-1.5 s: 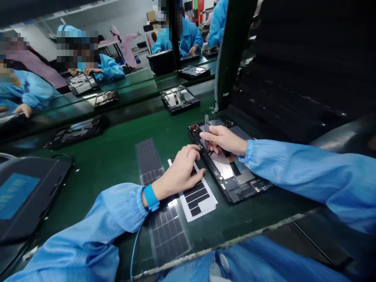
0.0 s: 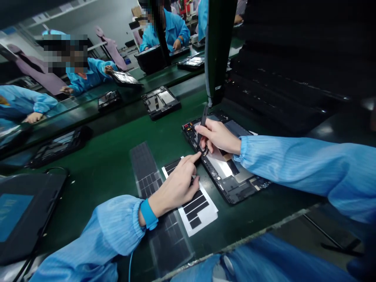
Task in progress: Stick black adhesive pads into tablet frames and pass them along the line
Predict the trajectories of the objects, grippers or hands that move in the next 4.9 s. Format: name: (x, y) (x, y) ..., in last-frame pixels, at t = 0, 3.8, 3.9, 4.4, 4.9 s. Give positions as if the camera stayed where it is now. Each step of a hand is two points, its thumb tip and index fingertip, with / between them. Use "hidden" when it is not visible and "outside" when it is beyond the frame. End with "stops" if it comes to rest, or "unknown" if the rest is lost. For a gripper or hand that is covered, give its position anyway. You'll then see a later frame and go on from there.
black tweezers: (202, 127) (256, 161) (226, 184) (225, 199) (227, 135)
left hand: (197, 178)/(200, 180) (188, 181)/(192, 180) (193, 188)/(195, 187) (201, 206)/(194, 185) (204, 187)/(192, 184)
right hand: (195, 128)/(199, 131) (229, 165)/(233, 176) (206, 202)/(207, 197) (209, 215)/(210, 211) (206, 149)/(219, 150)

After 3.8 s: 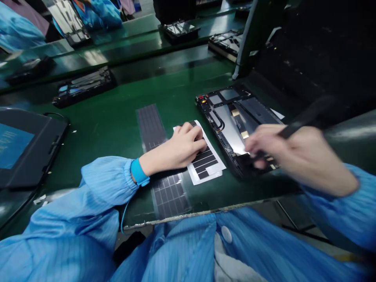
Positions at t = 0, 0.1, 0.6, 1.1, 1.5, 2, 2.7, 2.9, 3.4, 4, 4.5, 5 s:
black tweezers: (291, 130) (246, 151) (239, 165) (263, 99) (251, 108) (279, 105) (162, 116) (162, 116) (198, 46) (216, 98) (216, 97) (220, 95)
left hand: (197, 148)/(200, 149) (202, 155)/(202, 155) (206, 172)/(201, 154) (214, 155)/(201, 152) (203, 135)/(207, 130) (200, 141)/(214, 144) (156, 136)/(151, 128) (155, 136)/(151, 128) (161, 128)/(153, 127) (206, 144)/(200, 142) (206, 145)/(207, 149) (204, 146)/(210, 151)
right hand: (256, 131)/(250, 147) (220, 165)/(219, 162) (219, 177)/(219, 175) (231, 114)/(245, 117) (226, 116)/(238, 122) (241, 108)/(248, 116) (152, 126)/(156, 126) (153, 124)/(158, 124) (177, 71)/(190, 84) (208, 102)/(213, 110) (208, 101)/(213, 109) (210, 96)/(216, 105)

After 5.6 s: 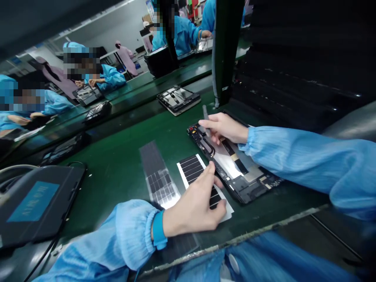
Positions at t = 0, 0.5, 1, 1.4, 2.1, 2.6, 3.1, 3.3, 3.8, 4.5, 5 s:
black tweezers: (207, 121) (233, 107) (214, 123) (208, 120) (242, 124) (284, 130) (253, 166) (211, 200) (210, 198) (226, 137) (226, 148)
black tablet frame: (234, 159) (241, 149) (116, 112) (115, 129) (105, 140) stops
tablet frame with gold edge: (179, 99) (179, 99) (179, 99) (179, 99) (166, 107) (236, 141) (233, 161) stops
left hand: (222, 196)/(223, 186) (207, 131)/(203, 146) (101, 114)/(104, 114) (120, 128)/(120, 129) (147, 117)/(150, 119) (190, 190)/(194, 170) (198, 206)/(196, 189) (197, 203)/(197, 186) (198, 202)/(197, 185) (204, 175)/(202, 164) (201, 175)/(205, 173)
right hand: (199, 122)/(207, 129) (229, 114)/(238, 121) (210, 128)/(215, 133) (201, 125)/(207, 129) (178, 95)/(180, 100) (269, 135)/(289, 144) (218, 183)/(227, 193) (196, 218)/(198, 213) (195, 213)/(203, 214) (207, 145)/(221, 148) (210, 151)/(220, 155)

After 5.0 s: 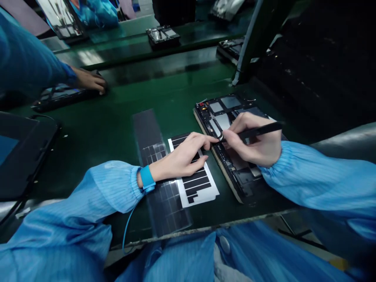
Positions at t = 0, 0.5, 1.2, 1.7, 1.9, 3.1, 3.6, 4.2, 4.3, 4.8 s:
black tweezers: (251, 132) (172, 116) (169, 130) (232, 103) (222, 109) (226, 105) (227, 104) hidden hidden hidden
tablet frame with gold edge: (240, 145) (240, 145) (240, 145) (240, 145) (240, 145) (240, 145) (240, 145) (260, 148) (269, 151) (260, 138)
left hand: (206, 158)/(212, 156) (157, 127)/(152, 126) (161, 152)/(150, 133) (175, 119)/(166, 123) (207, 144)/(205, 139) (207, 154)/(211, 155) (212, 168)/(216, 164) (227, 115)/(203, 130) (235, 113)/(213, 121) (231, 103)/(218, 123)
right hand: (227, 133)/(239, 140) (158, 125)/(168, 125) (155, 140)/(166, 139) (211, 103)/(224, 112) (207, 115)/(217, 122) (215, 105)/(221, 113) (215, 106)/(221, 112) (254, 93)/(258, 101) (254, 92)/(255, 104) (253, 94)/(256, 107)

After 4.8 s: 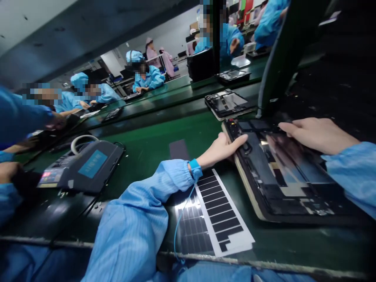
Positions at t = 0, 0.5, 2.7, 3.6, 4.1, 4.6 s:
black tweezers: hidden (267, 139) (292, 191) (280, 146) (275, 157) (281, 170)
tablet frame with gold edge: (285, 168) (178, 106) (153, 128) stops
left hand: (250, 137)/(240, 152) (158, 106)/(158, 106) (228, 201)/(226, 187) (232, 175)/(226, 176) (227, 174)/(233, 170) (224, 179)/(236, 181)
right hand: (278, 127)/(285, 138) (257, 134)/(260, 145) (256, 194)/(264, 211) (250, 152)/(266, 157) (248, 161)/(260, 168) (251, 166)/(260, 171)

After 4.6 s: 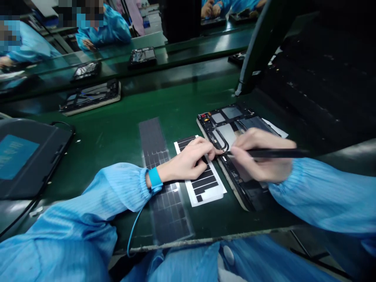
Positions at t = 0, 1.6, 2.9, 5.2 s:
black tweezers: (264, 154) (160, 126) (224, 119) (252, 116)
tablet frame with gold edge: (242, 153) (242, 153) (242, 153) (123, 93)
right hand: (233, 149)/(242, 155) (147, 128)/(154, 132) (214, 122)/(222, 128) (240, 110)/(248, 121)

